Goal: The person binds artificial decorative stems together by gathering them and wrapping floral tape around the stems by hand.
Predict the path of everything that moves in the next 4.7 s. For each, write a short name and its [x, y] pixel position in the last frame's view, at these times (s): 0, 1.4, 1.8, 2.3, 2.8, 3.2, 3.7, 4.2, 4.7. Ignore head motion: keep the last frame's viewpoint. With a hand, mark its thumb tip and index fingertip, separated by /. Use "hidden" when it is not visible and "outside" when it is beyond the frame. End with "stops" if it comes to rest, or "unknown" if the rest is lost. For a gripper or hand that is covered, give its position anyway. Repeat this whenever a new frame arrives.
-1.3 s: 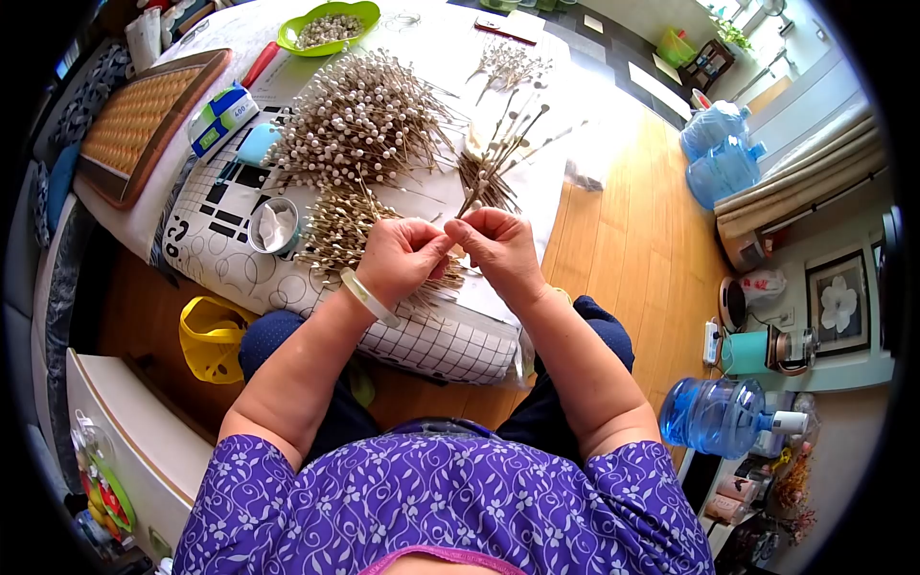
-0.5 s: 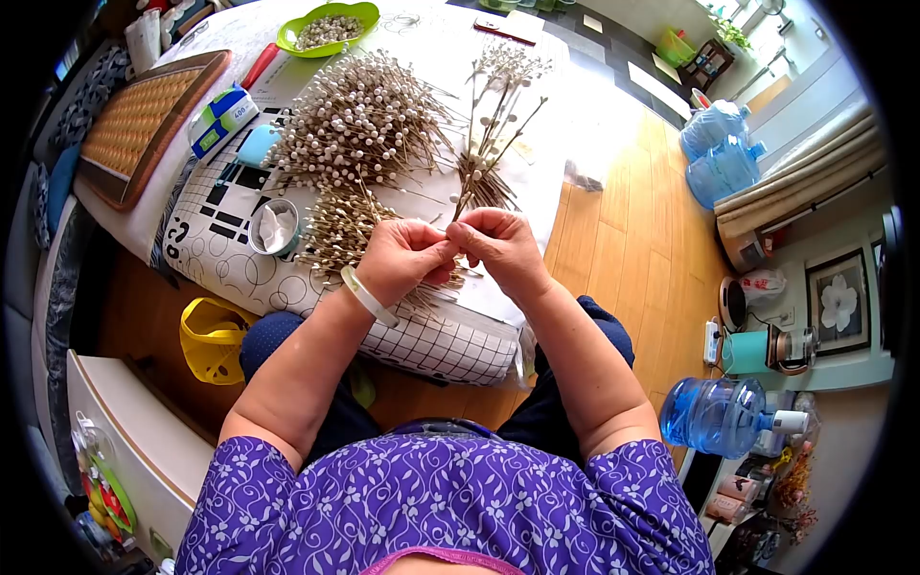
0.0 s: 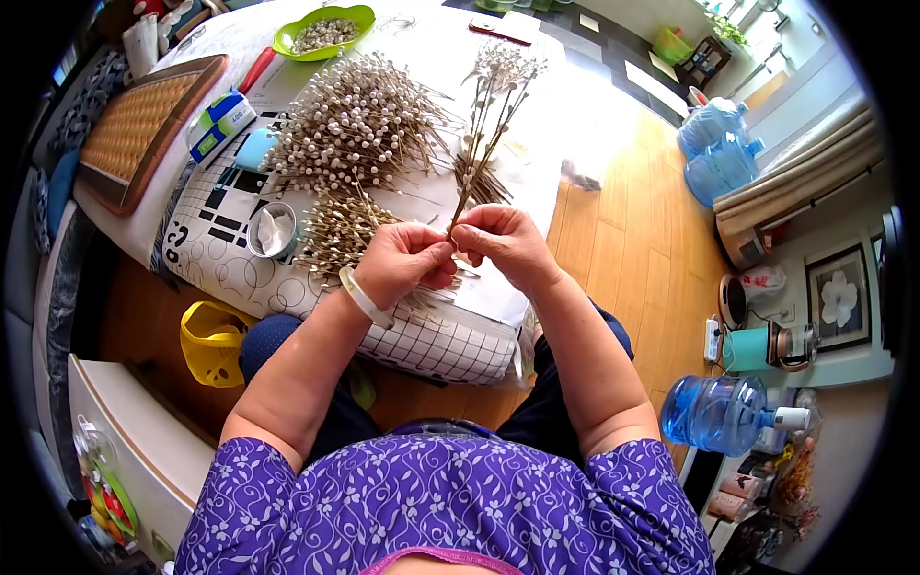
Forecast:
bunch of white-budded decorative stems: [479, 155] [422, 155] [427, 145] [430, 144] [428, 145] [427, 144] [417, 146] [426, 144] [431, 143]
left hand: [450, 244]/[457, 250] [447, 230]/[452, 228] [443, 227]/[448, 225] [442, 224]/[446, 222] [440, 221]/[444, 219] [443, 225]/[445, 224] stops
right hand: [460, 229]/[456, 232] [447, 246]/[456, 250] [437, 240]/[443, 246] [441, 235]/[445, 235] [443, 235]/[444, 230] [442, 242]/[443, 245] [443, 246]/[446, 245] [443, 255]/[444, 252] [446, 253]/[447, 252]

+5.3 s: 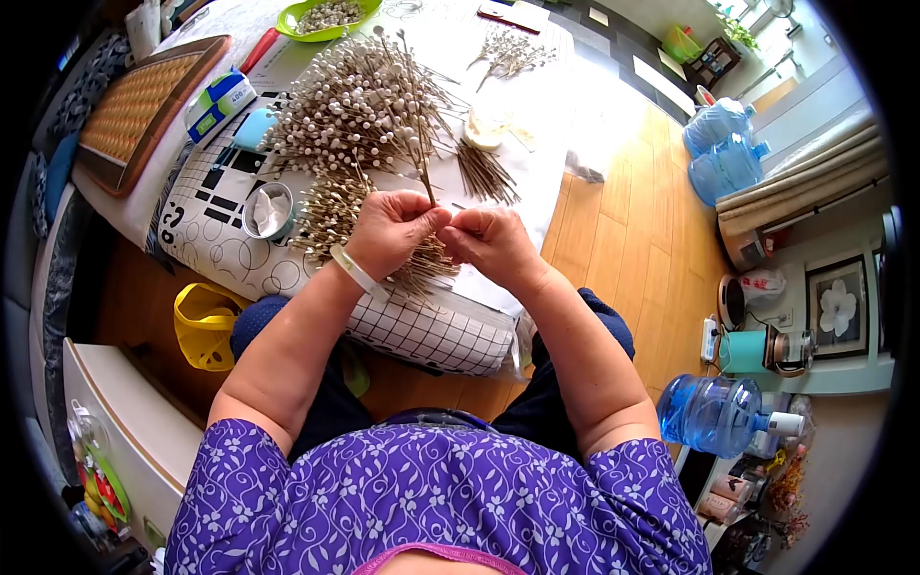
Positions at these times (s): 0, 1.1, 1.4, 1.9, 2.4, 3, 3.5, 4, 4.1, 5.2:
bunch of white-budded decorative stems: [414, 126] [416, 125] [419, 126] [441, 124] [431, 129] [397, 113] [452, 130] [478, 136] [476, 138] [363, 117]
left hand: [445, 215]/[446, 220] [443, 212]/[446, 217] [443, 210]/[444, 216] [442, 217]/[438, 218] [445, 219]/[441, 220] [439, 209]/[436, 210] [460, 240]/[459, 240] [455, 246]/[447, 223] [457, 249]/[448, 228] [427, 197]/[426, 200]
right hand: [445, 231]/[448, 242] [450, 239]/[455, 248] [469, 216]/[463, 230] [442, 240]/[443, 240] [446, 234]/[454, 233] [496, 195]/[494, 218] [453, 210]/[451, 209] [457, 201]/[462, 213] [456, 202]/[462, 214] [515, 147]/[519, 140]

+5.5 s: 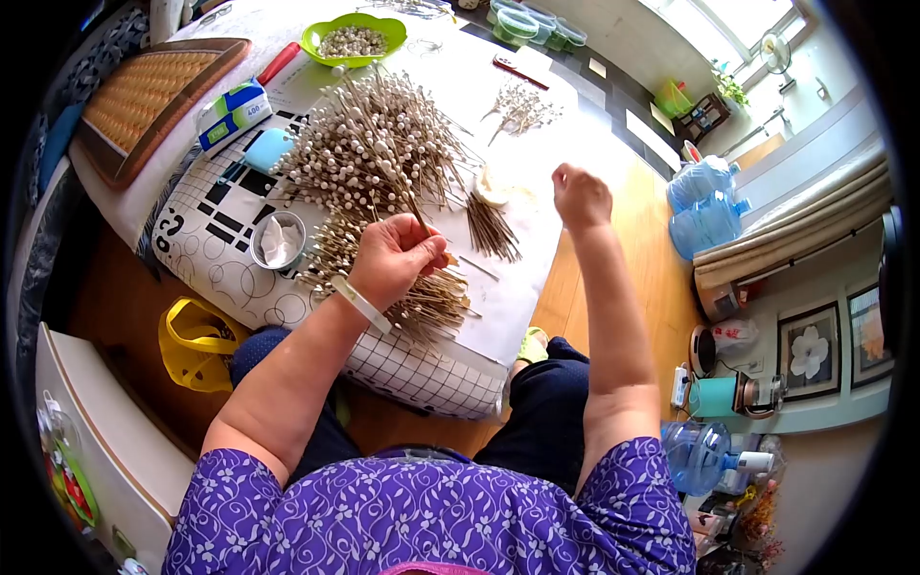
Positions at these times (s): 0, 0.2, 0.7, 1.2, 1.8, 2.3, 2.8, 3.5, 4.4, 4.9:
bunch of white-budded decorative stems: [392, 165] [385, 160] [362, 168] [366, 174] [366, 179] [365, 176] [383, 175] [467, 187] [508, 182] [520, 164]
left hand: [440, 242]/[440, 245] [440, 237]/[440, 240] [426, 221]/[422, 230] [427, 222]/[422, 230] [429, 222]/[427, 232] [430, 223]/[427, 233] [440, 232]/[431, 243] [465, 292]/[466, 289] [478, 299]/[484, 311] [477, 287]/[480, 300]
right hand: [560, 176]/[558, 180] [534, 162]/[527, 163] [541, 160]/[536, 162] [495, 267]/[496, 268] [483, 274]/[486, 276] [488, 268]/[489, 269] [541, 199]/[546, 200] [451, 265]/[456, 269] [485, 260]/[477, 271] [506, 210]/[487, 208]

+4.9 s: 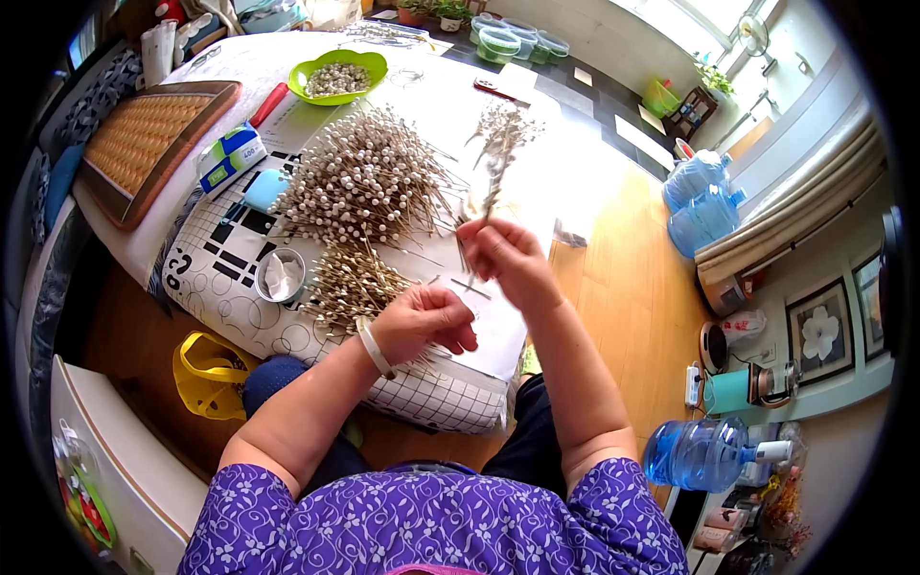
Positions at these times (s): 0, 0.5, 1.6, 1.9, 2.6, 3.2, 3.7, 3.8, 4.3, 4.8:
bunch of white-budded decorative stems: [492, 187] [517, 135] stops
small sprig of thin budded stems: hidden hidden [428, 285] [471, 255] [433, 203] [434, 206] [451, 198] [446, 197] [458, 197] [466, 206]
left hand: [461, 306]/[466, 319] [480, 384]/[497, 380] [405, 296]/[405, 291] [399, 290]/[401, 292] [433, 296]/[437, 295] [439, 301]/[445, 303] [439, 298]/[445, 303] [434, 286]/[443, 293] [435, 291]/[443, 290] [438, 294]/[444, 290]
right hand: [481, 232]/[464, 232] [545, 143]/[539, 152] [482, 303]/[489, 303] [520, 290]/[522, 288] [436, 278]/[432, 280] [442, 272]/[440, 274] [438, 278]/[441, 275] [440, 276]/[443, 273] [449, 271]/[449, 270] [448, 272]/[453, 274]

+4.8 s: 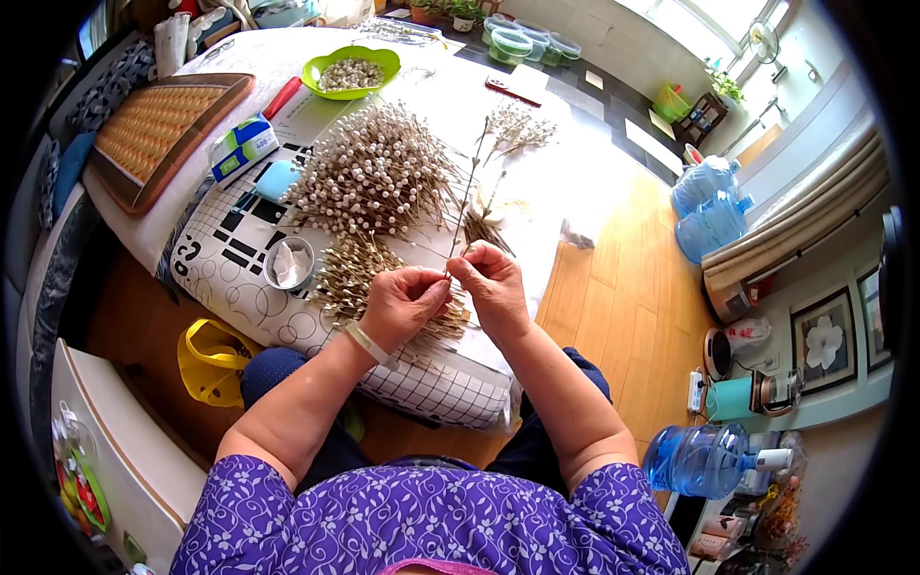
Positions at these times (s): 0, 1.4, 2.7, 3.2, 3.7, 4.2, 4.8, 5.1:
small sprig of thin budded stems: [474, 198] [448, 207] [446, 208] [448, 209] [468, 207] [459, 201] [470, 198] [473, 189]

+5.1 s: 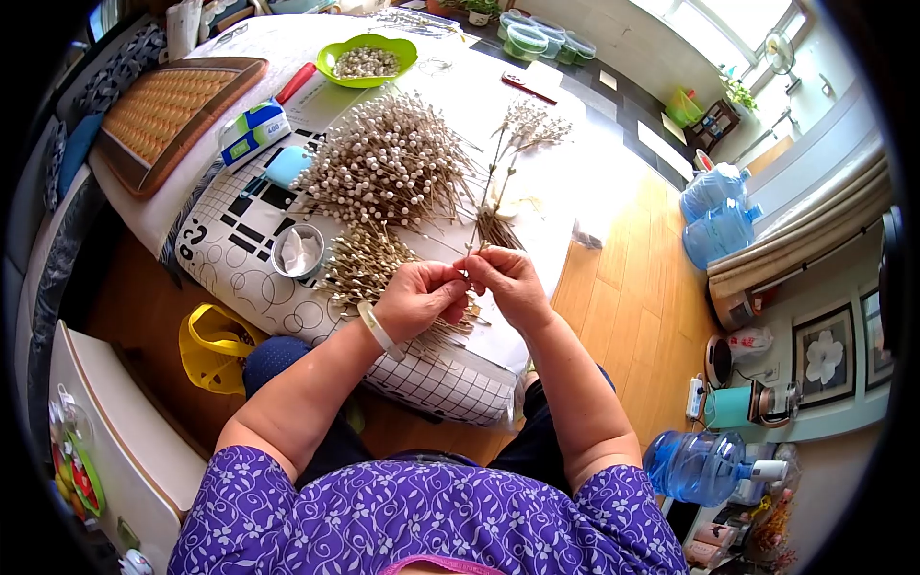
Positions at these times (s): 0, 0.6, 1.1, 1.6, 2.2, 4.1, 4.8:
small sprig of thin budded stems: [492, 184] [344, 130] [329, 119] [340, 119] [369, 126] [519, 207] [502, 190]
left hand: [465, 282]/[472, 288] [371, 213]/[375, 212] [361, 203]/[363, 201] [368, 205]/[372, 204] [383, 210]/[387, 211] unknown
right hand: [469, 262]/[459, 268] [456, 190]/[457, 185] [433, 170]/[444, 174] [446, 150]/[451, 150] [464, 116]/[461, 122] [528, 206]/[520, 210] [472, 251]/[472, 254]

